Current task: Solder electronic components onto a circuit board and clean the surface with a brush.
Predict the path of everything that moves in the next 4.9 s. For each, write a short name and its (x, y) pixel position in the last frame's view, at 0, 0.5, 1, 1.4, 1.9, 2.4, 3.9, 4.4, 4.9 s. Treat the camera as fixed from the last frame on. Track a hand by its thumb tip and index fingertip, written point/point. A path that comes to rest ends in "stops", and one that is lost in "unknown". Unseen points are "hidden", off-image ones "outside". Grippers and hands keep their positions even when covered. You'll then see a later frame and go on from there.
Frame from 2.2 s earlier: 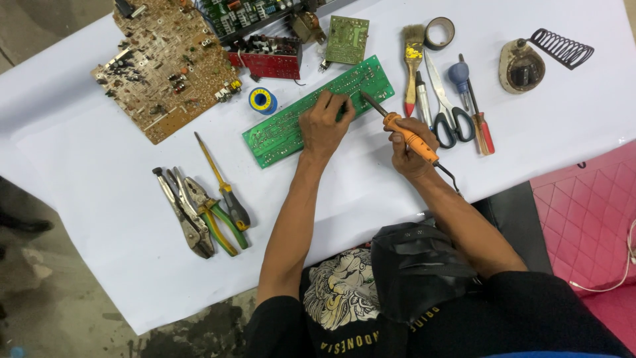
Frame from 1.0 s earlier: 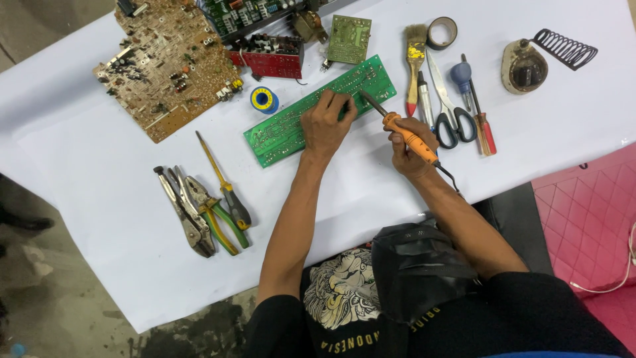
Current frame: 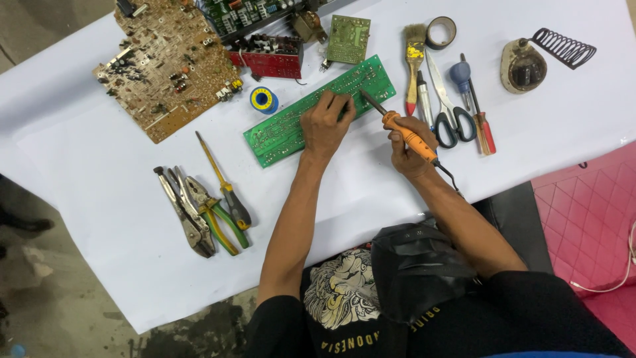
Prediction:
orange soldering iron: (407, 133) (408, 133) (406, 133) (405, 133) (430, 133) outside hidden outside outside
blue and yellow solder spool: (263, 99) (263, 99) (263, 99) (263, 99) (263, 99) (263, 99) (263, 99) (263, 99) (242, 121)
left hand: (348, 99)/(347, 102) (348, 99)/(348, 101) (348, 99)/(347, 102) (346, 99)/(347, 101) (337, 104)/(335, 105) (276, 139)/(273, 137) (281, 143)/(274, 137) (262, 138)/(258, 138) (201, 152)/(190, 148)
right hand: (396, 131)/(396, 120) (396, 131)/(395, 120) (395, 131)/(394, 119) (394, 131)/(393, 120) (422, 136)/(418, 120) outside (614, 92)/(610, 84) (324, 118)/(308, 90) (242, 132)/(232, 117)

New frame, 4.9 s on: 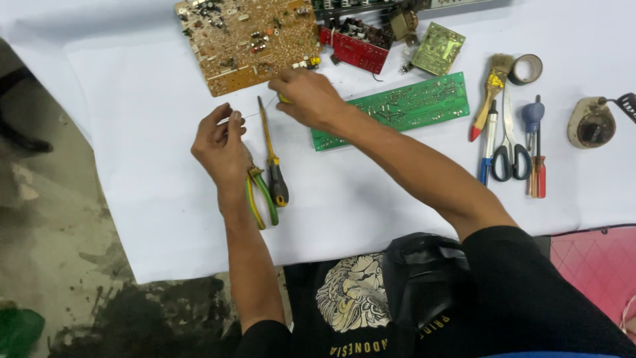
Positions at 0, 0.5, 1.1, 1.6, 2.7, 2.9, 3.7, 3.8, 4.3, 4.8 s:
long green circuit board: (390, 111) (390, 111) (419, 125) (417, 132) (413, 127) (407, 130) (399, 137) (400, 136) (398, 132) (409, 118)
paintbrush with red-tipped handle: (492, 94) (492, 94) (492, 94) (492, 94) (575, 75) (614, 98) (483, 141) (432, 162) (400, 171) (447, 142)
left hand: (237, 116)/(228, 108) (299, 168)/(254, 157) (354, 155)/(340, 131) (352, 152)/(341, 138) (349, 141)/(346, 142) (351, 147)/(342, 138) (342, 144)/(348, 153) (342, 145)/(349, 155) (313, 139)/(338, 144) (323, 115)/(329, 124)
right hand: (278, 107)/(274, 90) (376, 129)/(368, 98) (413, 122)/(407, 119) (420, 130)/(414, 115) (570, 83)/(560, 63) (607, 126)/(587, 84) (481, 143)/(470, 120) (405, 164)/(416, 144) (380, 178)/(385, 154) (431, 135)/(433, 121)

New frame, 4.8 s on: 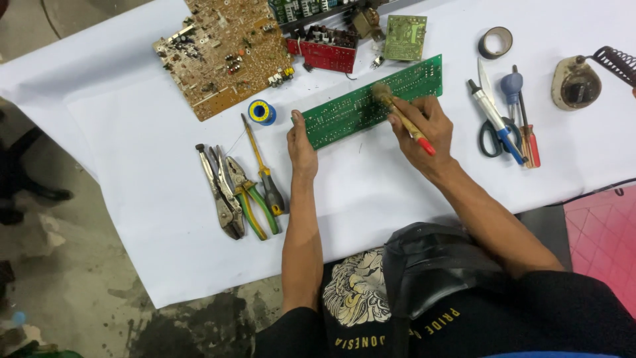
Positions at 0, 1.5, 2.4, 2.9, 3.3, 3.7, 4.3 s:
paintbrush with red-tipped handle: (403, 118) (389, 129) (458, 84) (419, 107) (408, 106) (355, 138) (318, 154)
left hand: (294, 115)/(304, 124) (316, 115)/(318, 120) (331, 117)/(323, 112) (324, 113)/(321, 113) (309, 119)/(320, 125) (288, 125)/(292, 119) (272, 132)/(314, 119)
right hand: (394, 116)/(395, 102) (381, 127)/(382, 118) (449, 78)/(450, 68) (407, 106)/(405, 96) (402, 101)/(399, 92) (349, 137)/(349, 124) (318, 152)/(314, 142)

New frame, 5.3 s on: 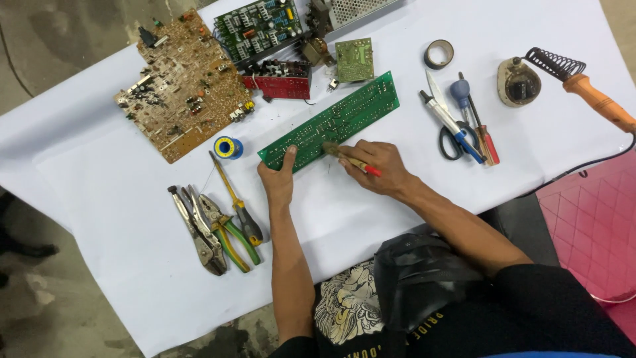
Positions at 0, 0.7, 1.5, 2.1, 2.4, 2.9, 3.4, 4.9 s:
paintbrush with red-tipped handle: (351, 159) (348, 153) (288, 186) (406, 107) (349, 152) (409, 107) (395, 105) (318, 146)
left hand: (294, 147)/(292, 145) (292, 146)/(293, 147) (239, 170)/(280, 165) (288, 148)/(293, 151) (289, 148)/(293, 148) (294, 149)/(294, 148) (293, 148)/(294, 145) (242, 163)/(282, 135)
right hand: (343, 159)/(339, 153) (344, 155)/(343, 147) (279, 187)/(274, 177) (397, 98)/(396, 91) (339, 152)/(334, 145) (401, 99)/(400, 87) (380, 103)/(378, 95) (306, 145)/(301, 134)

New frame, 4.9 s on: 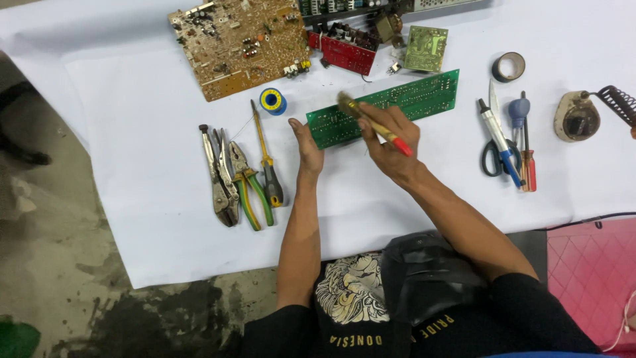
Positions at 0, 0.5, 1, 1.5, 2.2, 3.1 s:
paintbrush with red-tipped handle: (375, 124) (369, 126) (380, 119) (483, 194) (461, 338) (369, 150)
left hand: (287, 121)/(333, 104) (281, 122)/(331, 105) (285, 119)/(331, 108) (297, 126)/(300, 121) (296, 130)/(297, 122) (318, 118)/(326, 138)
right hand: (363, 120)/(361, 107) (356, 127)/(353, 118) (365, 115)/(365, 101) (490, 207)/(475, 180) (486, 337)/(493, 320) (356, 152)/(354, 138)

